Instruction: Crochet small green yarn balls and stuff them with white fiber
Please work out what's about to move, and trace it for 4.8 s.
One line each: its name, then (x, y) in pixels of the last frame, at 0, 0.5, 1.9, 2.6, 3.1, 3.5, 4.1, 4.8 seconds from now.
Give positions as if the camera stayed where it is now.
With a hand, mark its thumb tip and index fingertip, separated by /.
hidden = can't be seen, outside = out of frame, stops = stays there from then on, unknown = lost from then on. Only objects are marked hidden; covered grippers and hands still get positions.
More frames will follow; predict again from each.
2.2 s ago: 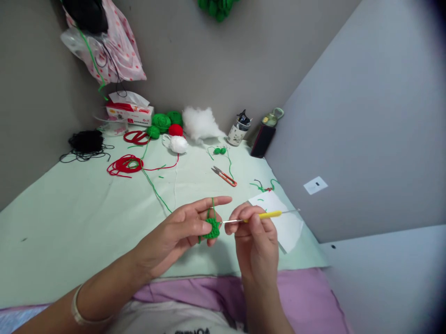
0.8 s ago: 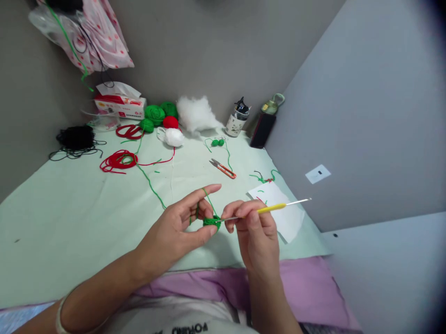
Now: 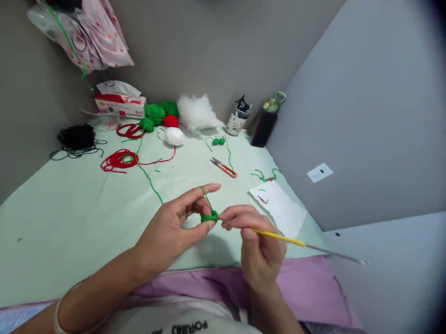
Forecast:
yellow-handled crochet hook: (277, 237) (231, 274) (262, 178) (204, 174) (193, 181) stops
small green crocheted ball: (210, 217) (214, 219) (214, 219) (180, 166) (193, 176) (200, 174) (213, 159) (183, 171)
left hand: (215, 220)/(218, 188) (219, 218)/(218, 187) (220, 218)/(217, 202) (181, 159)/(180, 160) (186, 166)/(182, 169) (171, 155)/(167, 157) (192, 181)/(191, 183) (181, 174)/(175, 174)
right hand: (244, 226)/(229, 227) (216, 229)/(208, 225) (238, 168)/(229, 169) (208, 166)/(209, 168) (194, 179)/(192, 168) (202, 176)/(197, 171) (215, 159)/(214, 155) (177, 181)/(174, 191)

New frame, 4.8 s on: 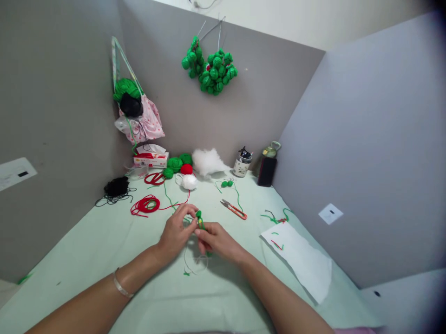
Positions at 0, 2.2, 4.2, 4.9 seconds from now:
small green crocheted ball: (199, 216) hidden (214, 258) (214, 258)
tuft of white fiber stuffing: hidden (201, 123) (203, 166) (192, 198)
left hand: (197, 219)/(193, 219) (201, 121)/(205, 124) (211, 155)/(211, 154) (204, 192)/(199, 186)
right hand: (195, 226)/(191, 235) (209, 165)/(212, 162) (206, 163)/(207, 159) (222, 235)/(207, 242)

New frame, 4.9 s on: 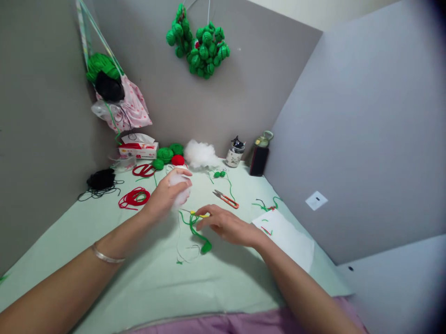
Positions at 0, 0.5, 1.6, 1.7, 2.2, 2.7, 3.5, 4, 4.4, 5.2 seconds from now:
small green crocheted ball: (206, 248) (210, 212) (191, 203) (193, 205) (198, 211) (188, 227) (204, 208) (201, 207) (194, 210) (204, 208)
tuft of white fiber stuffing: (180, 189) (182, 201) (183, 206) (186, 207) (189, 212) (193, 211) (193, 216) (191, 214) (185, 210) (196, 225)
left hand: (193, 183)/(188, 177) (198, 195)/(194, 198) (190, 206)/(191, 200) (191, 209)/(193, 203) (195, 216)/(196, 211) (189, 196)/(205, 207) (202, 211)/(195, 212) (197, 212)/(196, 209) (188, 212)/(185, 209) (201, 212)/(197, 208)
right hand: (213, 225)/(197, 233) (210, 203)/(212, 206) (201, 205)/(204, 215) (209, 199)/(210, 208) (196, 211)/(204, 220) (185, 230)/(199, 238) (202, 212)/(211, 219) (202, 212)/(203, 219) (193, 214)/(197, 224) (200, 216)/(208, 217)

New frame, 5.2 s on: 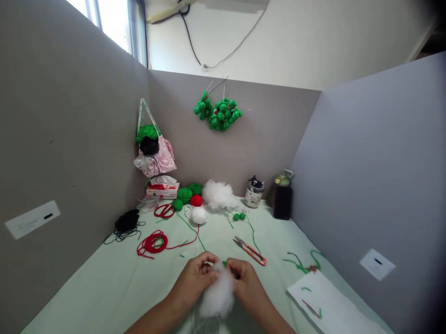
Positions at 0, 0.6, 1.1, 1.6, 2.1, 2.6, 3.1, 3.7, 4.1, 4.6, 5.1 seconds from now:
small green crocheted ball: (224, 263) (214, 264) (222, 265) (212, 267) (223, 269) (214, 267) (222, 265) (216, 265) (218, 265) (214, 267) (213, 264)
tuft of white fiber stuffing: (217, 293) (208, 292) (214, 288) (205, 294) (218, 287) (211, 291) (223, 286) (214, 290) (218, 287) (212, 289) (214, 285)
left hand: (223, 275)/(218, 267) (211, 274)/(206, 268) (218, 260)/(215, 268) (218, 269)/(205, 267) (221, 277)/(215, 272) (213, 275)/(207, 270) (223, 274)/(217, 271) (215, 273)/(210, 267) (217, 269)/(214, 271) (215, 273)/(208, 267) (213, 266)/(205, 265)
right hand: (221, 278)/(231, 282) (209, 272)/(224, 286) (222, 272)/(232, 281) (218, 291)/(219, 288) (219, 277)/(229, 282) (217, 287)/(223, 290) (225, 273)/(230, 279) (222, 281)/(224, 287) (222, 276)/(228, 282) (219, 280)/(222, 289) (221, 274)/(230, 287)

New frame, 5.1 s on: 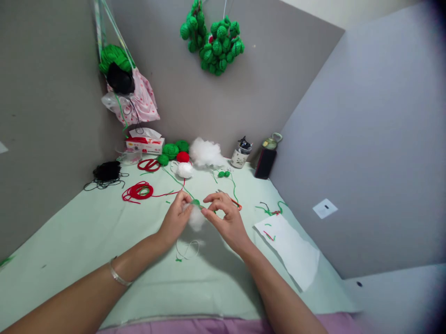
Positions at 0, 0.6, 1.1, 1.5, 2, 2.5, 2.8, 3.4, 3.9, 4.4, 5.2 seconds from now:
small green crocheted ball: (196, 203) (200, 206) (201, 207) (201, 207) (203, 206) (199, 206) (204, 204) (197, 205) (197, 204) (205, 207) (202, 205)
left hand: (196, 205)/(189, 205) (201, 211)/(194, 208) (202, 212)/(195, 208) (202, 206)/(197, 209) (205, 212)/(197, 208) (200, 208)/(192, 206) (203, 206)/(197, 208) (199, 206)/(191, 207) (198, 203)/(190, 208) (206, 209)/(199, 211) (206, 208)/(196, 208)
right hand: (203, 210)/(210, 219) (203, 214)/(207, 220) (206, 215)/(207, 220) (206, 216)/(211, 219) (207, 214)/(210, 218) (199, 217)/(203, 222) (207, 211)/(212, 217) (200, 213)/(204, 219) (205, 213)/(203, 212) (208, 209)/(215, 217) (205, 210)/(212, 218)

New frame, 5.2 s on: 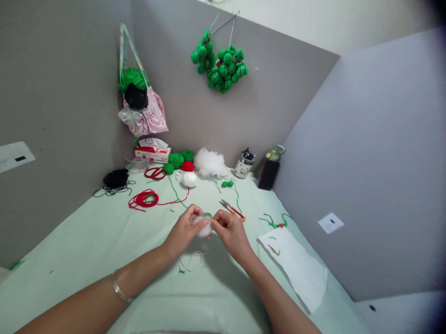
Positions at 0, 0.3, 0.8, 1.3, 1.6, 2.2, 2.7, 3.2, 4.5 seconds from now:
left hand: (212, 218)/(202, 218) (207, 220)/(197, 216) (204, 207)/(204, 217) (208, 219)/(200, 214) (206, 218)/(197, 217) (207, 221)/(199, 218) (205, 215)/(197, 216) (202, 218)/(197, 219) (209, 221)/(201, 219)
right hand: (210, 221)/(217, 229) (206, 226)/(207, 237) (214, 222)/(216, 228) (211, 224)/(212, 230) (206, 222)/(209, 231) (208, 225)/(211, 233) (210, 221)/(214, 230) (207, 223)/(209, 229) (209, 223)/(214, 232)

